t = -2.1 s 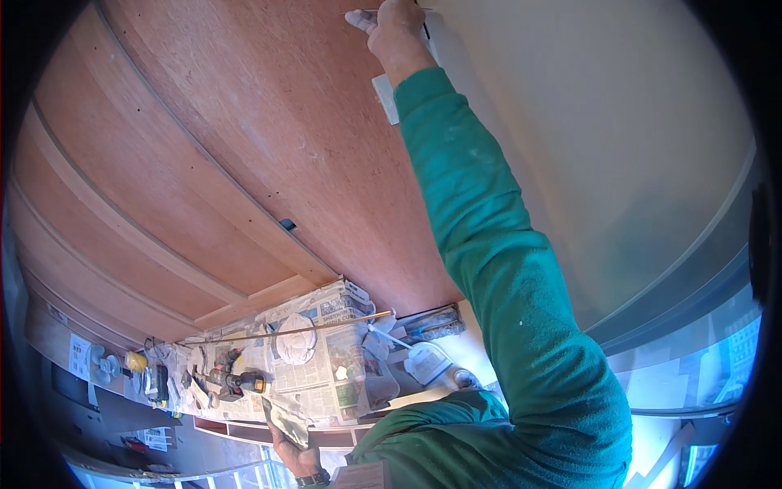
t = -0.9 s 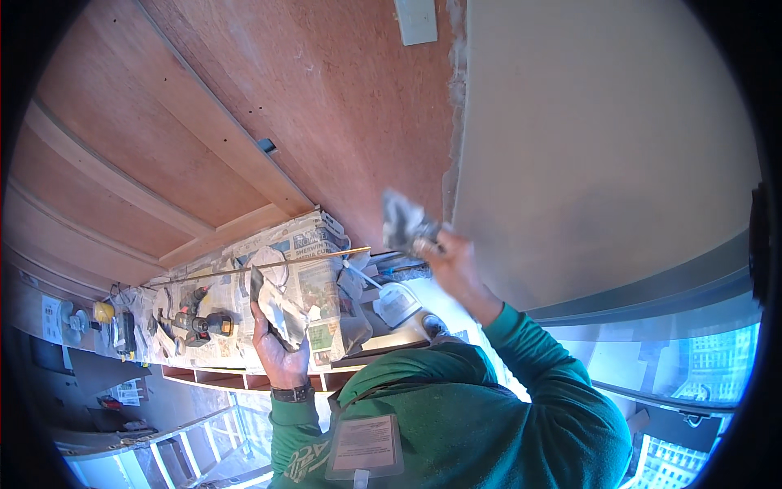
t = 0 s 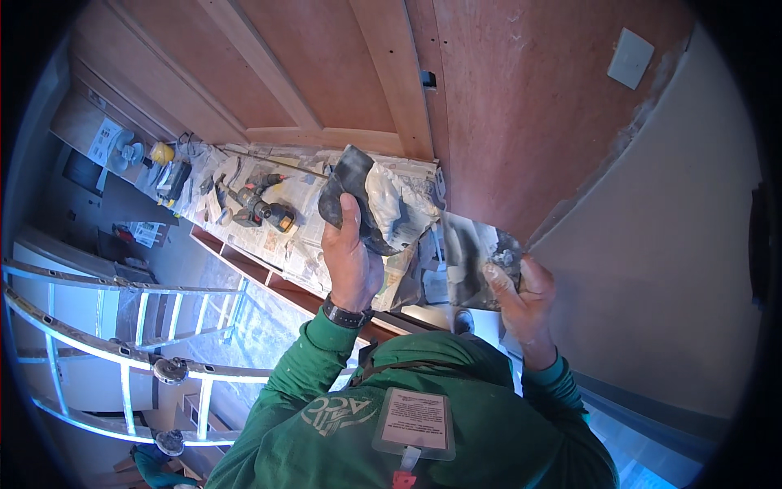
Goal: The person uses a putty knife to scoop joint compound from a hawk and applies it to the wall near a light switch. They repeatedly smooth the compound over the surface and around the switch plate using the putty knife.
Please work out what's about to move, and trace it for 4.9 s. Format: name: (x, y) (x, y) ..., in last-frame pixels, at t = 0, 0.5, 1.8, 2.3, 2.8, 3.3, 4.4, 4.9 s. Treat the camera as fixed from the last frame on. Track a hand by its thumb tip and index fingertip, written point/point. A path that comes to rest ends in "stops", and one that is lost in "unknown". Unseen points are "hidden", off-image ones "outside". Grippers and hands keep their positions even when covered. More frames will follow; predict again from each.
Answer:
wide metal scraper with dark grip (hawk): (376, 203) (384, 206) (306, 268) (305, 267) (312, 257) (305, 268) (359, 258) (428, 260)
wide metal putty knife: (481, 260) (475, 250) (603, 134) (581, 171) (624, 114) (586, 168) (496, 264) (475, 321)
left hand: (342, 199)/(357, 181) (344, 211)/(356, 185) (283, 268)/(291, 251) (283, 267)/(291, 250) (288, 257)/(295, 239) (283, 265)/(292, 248) (334, 245)/(346, 228) (411, 230)/(435, 225)
right hand: (488, 271)/(495, 253) (486, 275)/(495, 266) (611, 144)/(616, 144) (587, 178)/(589, 177) (635, 124)/(636, 123) (594, 175)/(600, 173) (512, 251)/(497, 242) (489, 296)/(477, 288)

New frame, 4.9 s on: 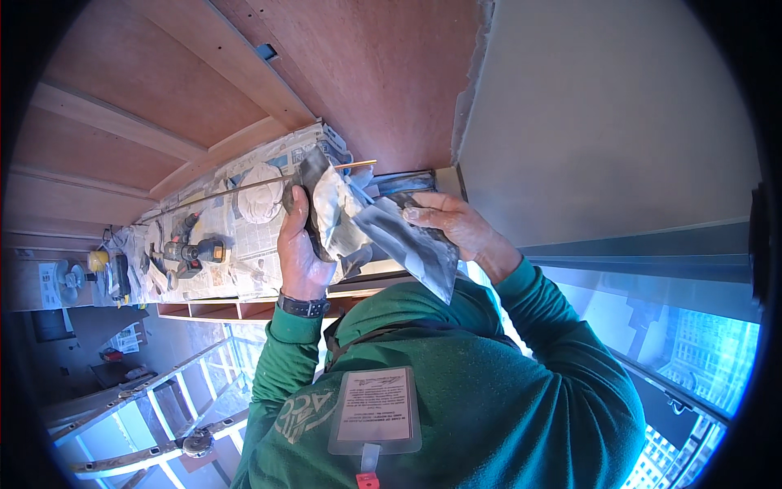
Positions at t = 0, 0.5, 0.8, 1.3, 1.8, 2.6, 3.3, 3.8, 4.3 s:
wide metal scraper with dark grip (hawk): (328, 210) (312, 200) (307, 189) (303, 187) (270, 251) (256, 296) (252, 290) (250, 302) (254, 295)
wide metal putty knife: (409, 244) (446, 174) (419, 173) (411, 173) (442, 124) (464, 72) outside (454, 98) (461, 67)
left hand: (295, 191)/(318, 175) (269, 183)/(294, 165) (276, 167)/(293, 157) (274, 167)/(287, 158) (239, 250)/(251, 233) (233, 297)/(240, 281) (226, 294)/(237, 275) (225, 307)/(236, 288) (230, 299)/(236, 282)
right hand: (409, 212)/(395, 212) (460, 174)/(456, 154) (453, 196)/(429, 190) (438, 195)/(410, 194) (460, 124)/(459, 112) (477, 69)/(479, 68) outside (462, 101)/(476, 95) (472, 64)/(479, 58)

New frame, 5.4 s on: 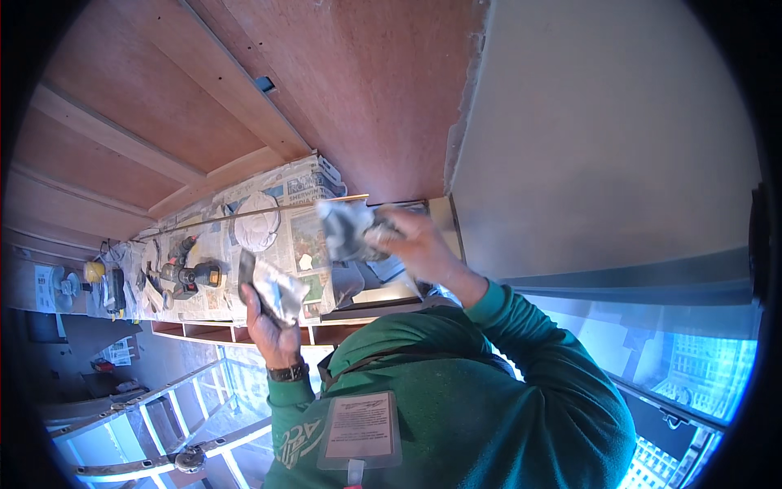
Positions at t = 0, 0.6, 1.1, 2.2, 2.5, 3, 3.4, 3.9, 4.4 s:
wide metal scraper with dark grip (hawk): (272, 289) (281, 276) (272, 263) (282, 249) (284, 257) (317, 268) (301, 279) (306, 284) (290, 265)
wide metal putty knife: (354, 231) (377, 260) (393, 223) (393, 229) (363, 241) (357, 187) (314, 284) (349, 258) (398, 211)
left hand: (245, 288)/(253, 270) (255, 273)/(262, 256) (237, 274)/(252, 245) (265, 272)/(263, 235) (283, 278)/(268, 243) (321, 288)/(315, 262) (272, 272)/(289, 255) (277, 279)/(295, 257) (254, 255)/(276, 231)
right hand: (374, 240)/(363, 223) (405, 281)/(378, 261) (410, 208)/(405, 192) (421, 218)/(415, 200) (388, 221)/(383, 205) (388, 170)/(381, 156) (338, 291)/(320, 280) (388, 281)/(353, 269) (418, 233)/(396, 222)

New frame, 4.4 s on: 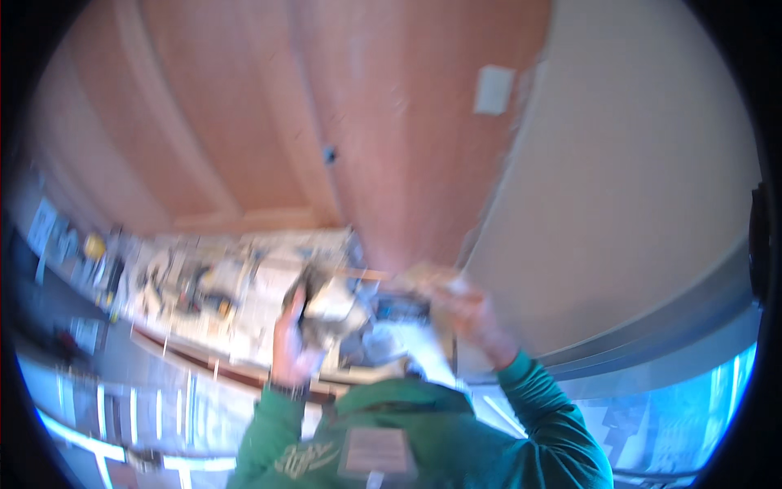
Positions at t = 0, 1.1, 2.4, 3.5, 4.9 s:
wide metal scraper with dark grip (hawk): (325, 309) (324, 287) (260, 349) (238, 351) (234, 362)
wide metal putty knife: (428, 282) (393, 287) (534, 54) (528, 58) (502, 67)
left hand: (298, 292)/(319, 279) (309, 265)/(324, 265) (241, 342)/(249, 331) (229, 347)/(227, 334) (222, 364)/(219, 349)
right hand: (440, 302)/(425, 291) (421, 306)/(391, 305) (512, 74)/(529, 59) (527, 64)/(540, 56) (508, 80)/(515, 77)

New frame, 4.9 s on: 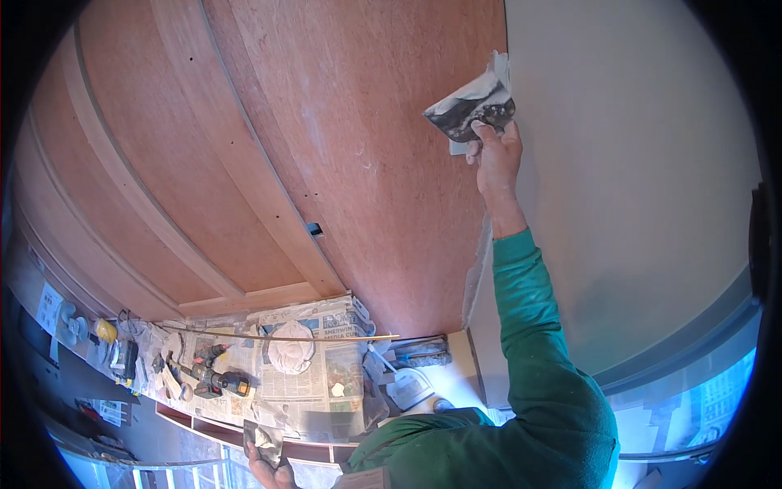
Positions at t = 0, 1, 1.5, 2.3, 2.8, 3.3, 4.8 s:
wide metal scraper with dark grip (hawk): (264, 441) (263, 456) (252, 432) (295, 370) (273, 358) (282, 423) (258, 484)
wide metal putty knife: (472, 106) (492, 64) (496, 68) (387, 344) (378, 362) (444, 179) (493, 32)
left hand: (253, 444)/(248, 431) (256, 458)/(250, 445) (235, 431)/(237, 420) (259, 356)/(281, 348) (240, 347)/(257, 339) (258, 422)/(265, 408) outside/(252, 483)
right hand: (480, 121)/(487, 114) (475, 82)/(495, 68) (486, 85)/(490, 79) (446, 339)/(408, 345) (421, 347)/(388, 352) (474, 190)/(462, 175) (475, 49)/(490, 30)

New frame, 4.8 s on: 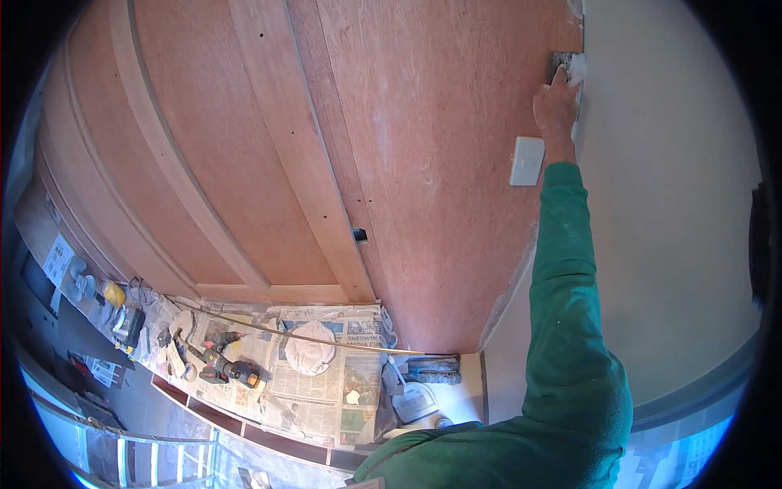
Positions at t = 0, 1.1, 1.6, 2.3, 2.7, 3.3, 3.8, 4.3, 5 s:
wide metal scraper with dark grip (hawk): (254, 479) (313, 388) (330, 395) (315, 397) (396, 425) (305, 442) (291, 449) (290, 443) (312, 398)
wide metal putty knife: (566, 70) (427, 283) (403, 389) (398, 406) (434, 343) (582, 49) (570, 21) (568, 18) (461, 177)
left hand: outside/(247, 477) (275, 395)/(292, 369) (295, 390)/(316, 375) (305, 398)/(318, 381) (384, 425)/(392, 420) (277, 441)/(292, 437) (266, 451)/(284, 453) (264, 446)/(281, 449) (283, 394)/(293, 377)
right hand: (547, 84)/(563, 67) (444, 324)/(445, 296) (438, 390)/(409, 385) (423, 407)/(409, 388) (466, 344)/(452, 317) (567, 80)/(576, 66) (555, 33)/(574, 22) (549, 35)/(557, 31) (486, 195)/(479, 180)

